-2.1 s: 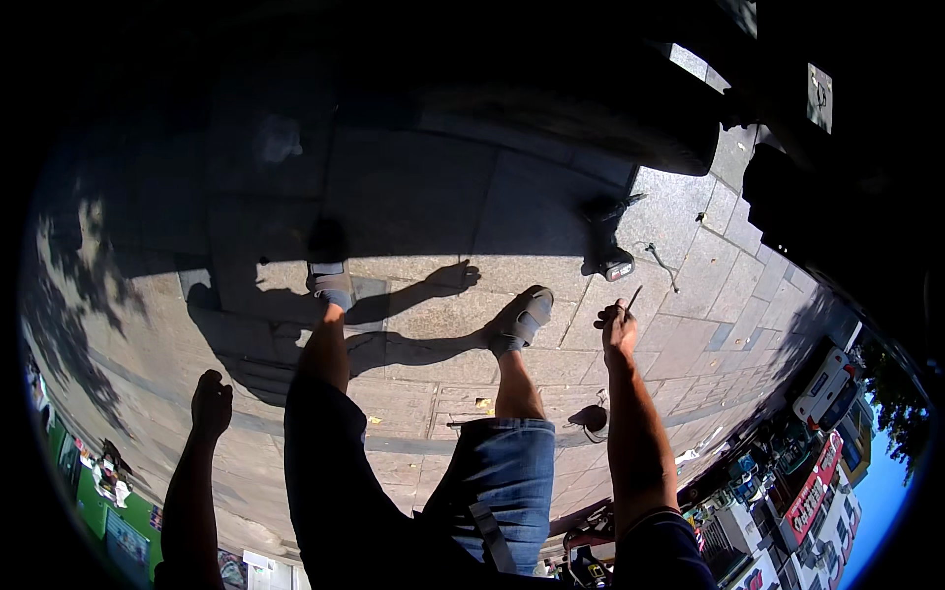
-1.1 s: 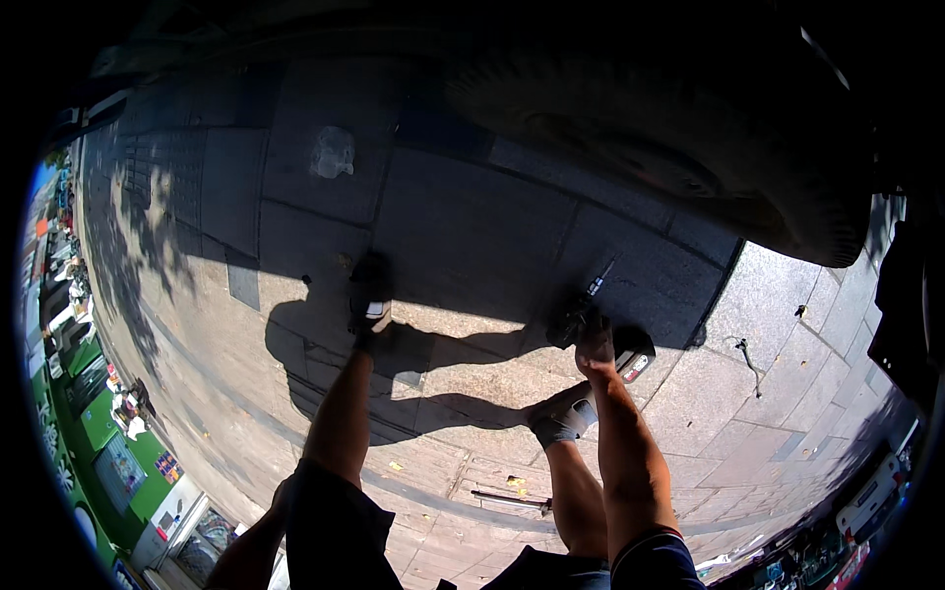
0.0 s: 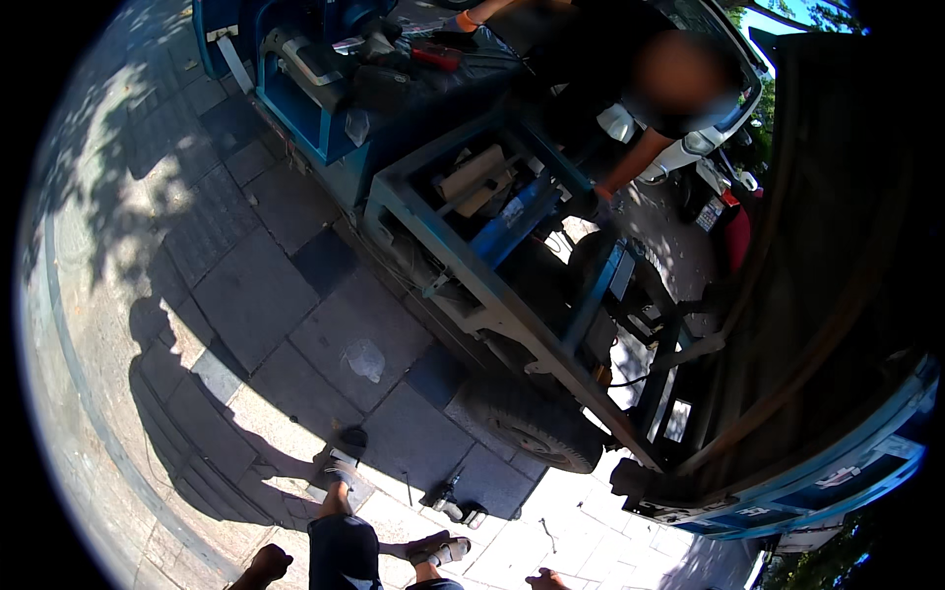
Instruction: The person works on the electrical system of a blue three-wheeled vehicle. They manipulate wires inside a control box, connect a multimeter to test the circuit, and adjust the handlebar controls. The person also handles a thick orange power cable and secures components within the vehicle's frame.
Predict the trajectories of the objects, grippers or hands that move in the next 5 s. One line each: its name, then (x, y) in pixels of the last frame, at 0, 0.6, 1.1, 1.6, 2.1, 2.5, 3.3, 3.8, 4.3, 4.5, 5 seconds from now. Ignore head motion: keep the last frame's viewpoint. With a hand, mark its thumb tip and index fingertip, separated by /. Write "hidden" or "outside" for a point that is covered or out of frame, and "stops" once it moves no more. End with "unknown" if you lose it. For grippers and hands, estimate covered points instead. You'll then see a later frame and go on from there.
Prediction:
left hand: (291, 564)/(283, 564) (228, 560)/(225, 561) (204, 511)/(197, 501) (115, 450)/(115, 452) (108, 387)/(113, 391) (133, 356)/(132, 350) outside outside outside outside outside
right hand: (523, 573)/(537, 567) outside outside outside (401, 565)/(415, 567) (433, 473)/(440, 463) (274, 35)/(280, 39) outside outside outside outside

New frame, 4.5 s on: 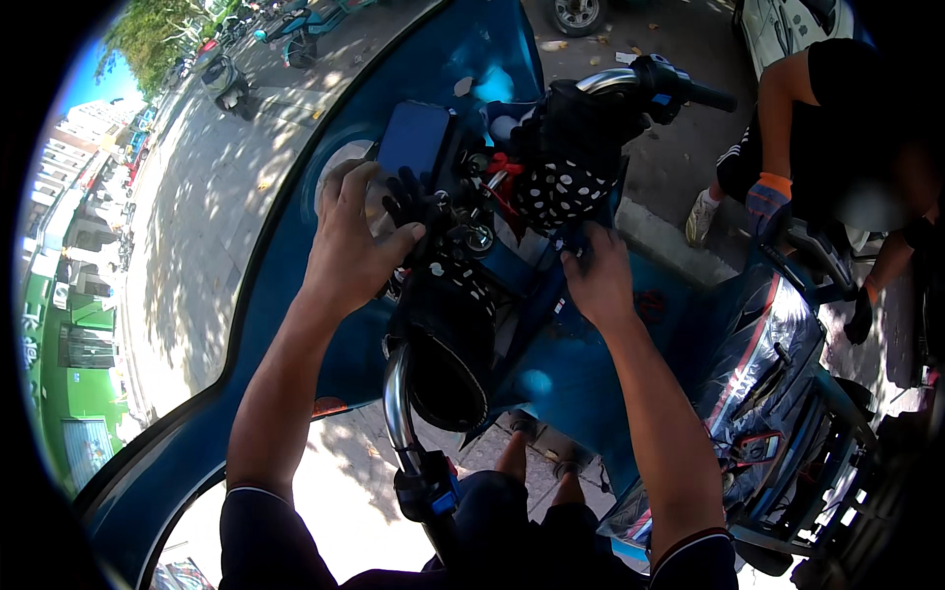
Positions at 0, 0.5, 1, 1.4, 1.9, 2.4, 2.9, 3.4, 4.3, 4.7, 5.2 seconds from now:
ignition switch with keys: hidden (553, 275) (559, 283) (564, 289) (562, 324) (545, 302) (555, 292) stops
left hand: (411, 231)/(373, 164) (410, 265)/(369, 181) (392, 506)/(386, 463) (361, 409)/(346, 375) (527, 303)/(537, 278) (519, 303)/(544, 268) (437, 517)/(406, 483) (411, 514)/(385, 472) (396, 518)/(392, 472) (382, 507)/(357, 464) (377, 507)/(378, 514)
right hand: (570, 255)/(584, 225) (580, 269)/(587, 239) (454, 208)/(484, 191) (568, 298)/(580, 258) (565, 286)/(559, 286) (658, 192)/(659, 189) (675, 110)/(672, 89) (705, 147)/(695, 122) (704, 137)/(697, 116) (698, 149)/(693, 120) (697, 151)/(690, 115)

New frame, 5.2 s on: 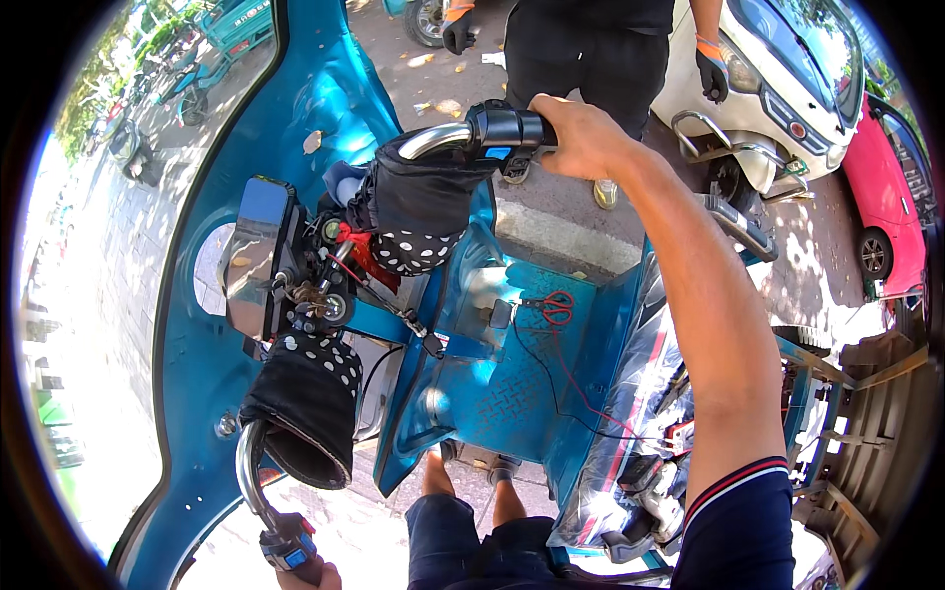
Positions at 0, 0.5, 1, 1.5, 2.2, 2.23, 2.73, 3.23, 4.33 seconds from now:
left hand: (319, 566)/(321, 571) (321, 568)/(315, 556) (317, 569)/(311, 542) (317, 563)/(293, 532) (311, 562)/(302, 538) (311, 562)/(302, 538) (318, 562)/(310, 542) (319, 564)/(304, 536) (308, 489)/(300, 454)
right hand: (550, 158)/(539, 119) (535, 174)/(545, 124) (549, 151)/(540, 120) (555, 151)/(546, 120) (552, 150)/(546, 120) (552, 149)/(545, 121) (551, 148)/(545, 121) (553, 148)/(547, 118) (523, 140)/(522, 127)

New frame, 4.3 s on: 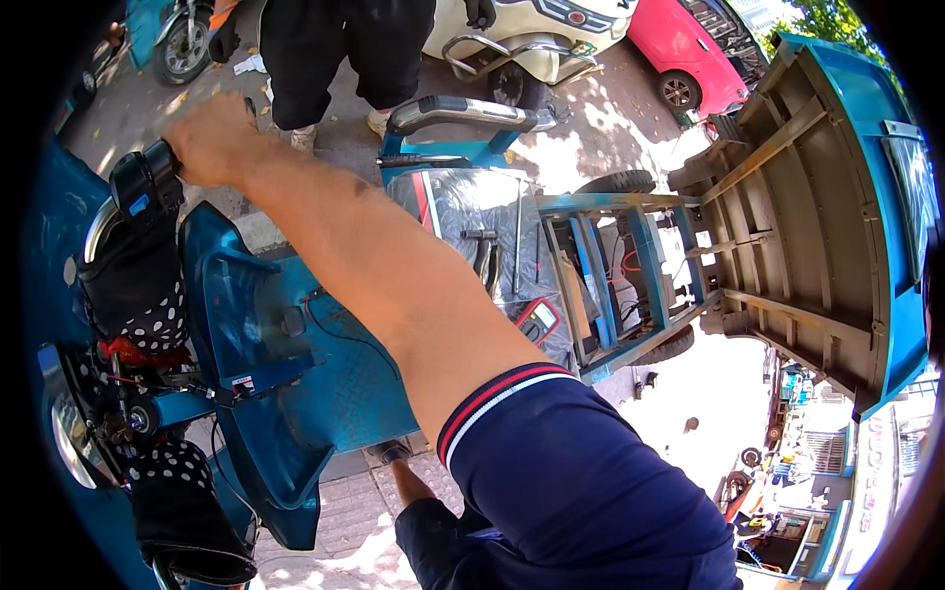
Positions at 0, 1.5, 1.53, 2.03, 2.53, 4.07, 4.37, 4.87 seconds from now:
chrome handlebar with display and polka-dot muffs: (142, 417) (115, 435) (115, 438) (113, 450) (130, 432) hidden hidden hidden
left hand: outside/(203, 568) outside outside outside outside (144, 360)/(131, 345) (175, 382)/(176, 365) (547, 455)/(524, 450)
right hand: (185, 169)/(183, 156) (194, 202)/(181, 137) (192, 202)/(182, 137) (162, 199)/(153, 122) (118, 387)/(116, 370) (210, 427)/(193, 387) (444, 503)/(408, 457) (667, 350)/(662, 345)

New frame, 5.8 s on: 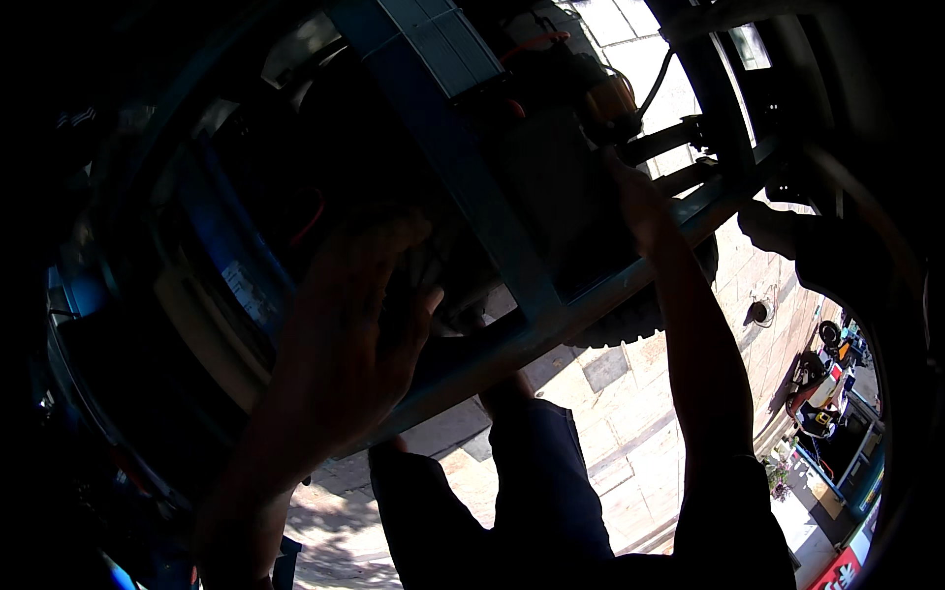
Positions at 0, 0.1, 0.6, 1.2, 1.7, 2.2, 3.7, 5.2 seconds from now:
dark plastic control box lid: (543, 184) (543, 184) (555, 175) (574, 212) (540, 219) (530, 226) stops
left hand: (425, 298)/(423, 231) (475, 252)/(478, 189) (526, 181)/(527, 135) (558, 114)/(533, 127) (527, 108)/(519, 111) (525, 123)/(516, 119) (535, 138)/(525, 121) (543, 145)/(546, 135)
right hand: (608, 151)/(592, 167) (606, 152)/(589, 167) (595, 155)/(583, 174) (630, 163)/(623, 156) (608, 204)/(605, 193) (559, 197)/(566, 183) (510, 188)/(511, 194) (572, 149)/(563, 131)

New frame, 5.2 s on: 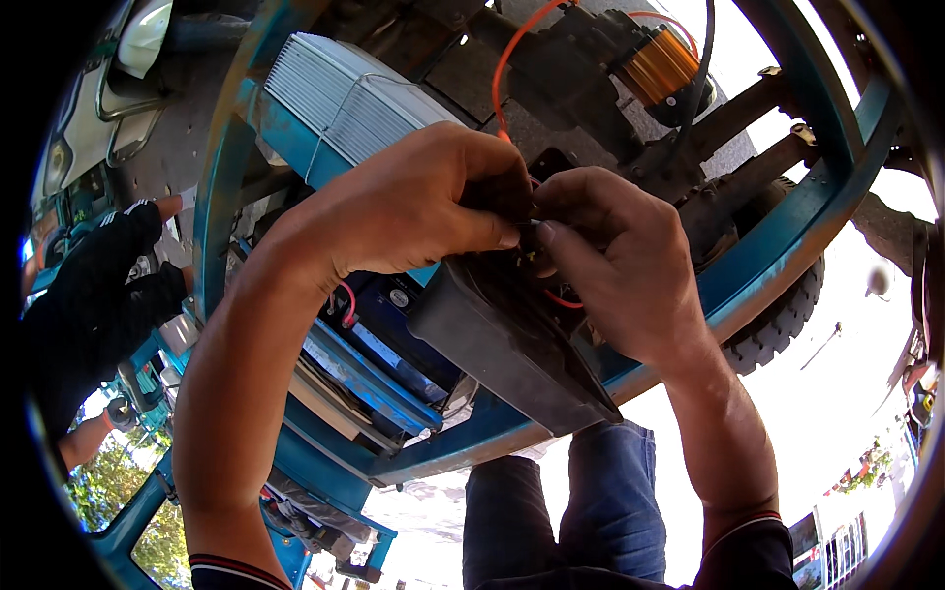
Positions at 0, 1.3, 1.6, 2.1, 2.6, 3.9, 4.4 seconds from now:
small black wire connector with white tag: (527, 236) (472, 169) (507, 177) (538, 190) (502, 209) (492, 233) (485, 212)
black terminal block with colored wires: hidden (550, 243) (545, 264) (545, 264) (545, 264) (565, 253) (537, 244)
left hand: (514, 240)/(524, 214) (506, 197)/(492, 188) (521, 215)/(507, 196) (525, 210)/(507, 208) (501, 243)/(494, 219) (455, 246)/(479, 213) (463, 232)/(473, 208)
right hand: (555, 234)/(544, 204) (557, 223)/(558, 180) (534, 194)/(544, 132) (567, 185)/(560, 172) (605, 173)/(607, 147) (587, 254)/(595, 225) (531, 267)/(528, 245)

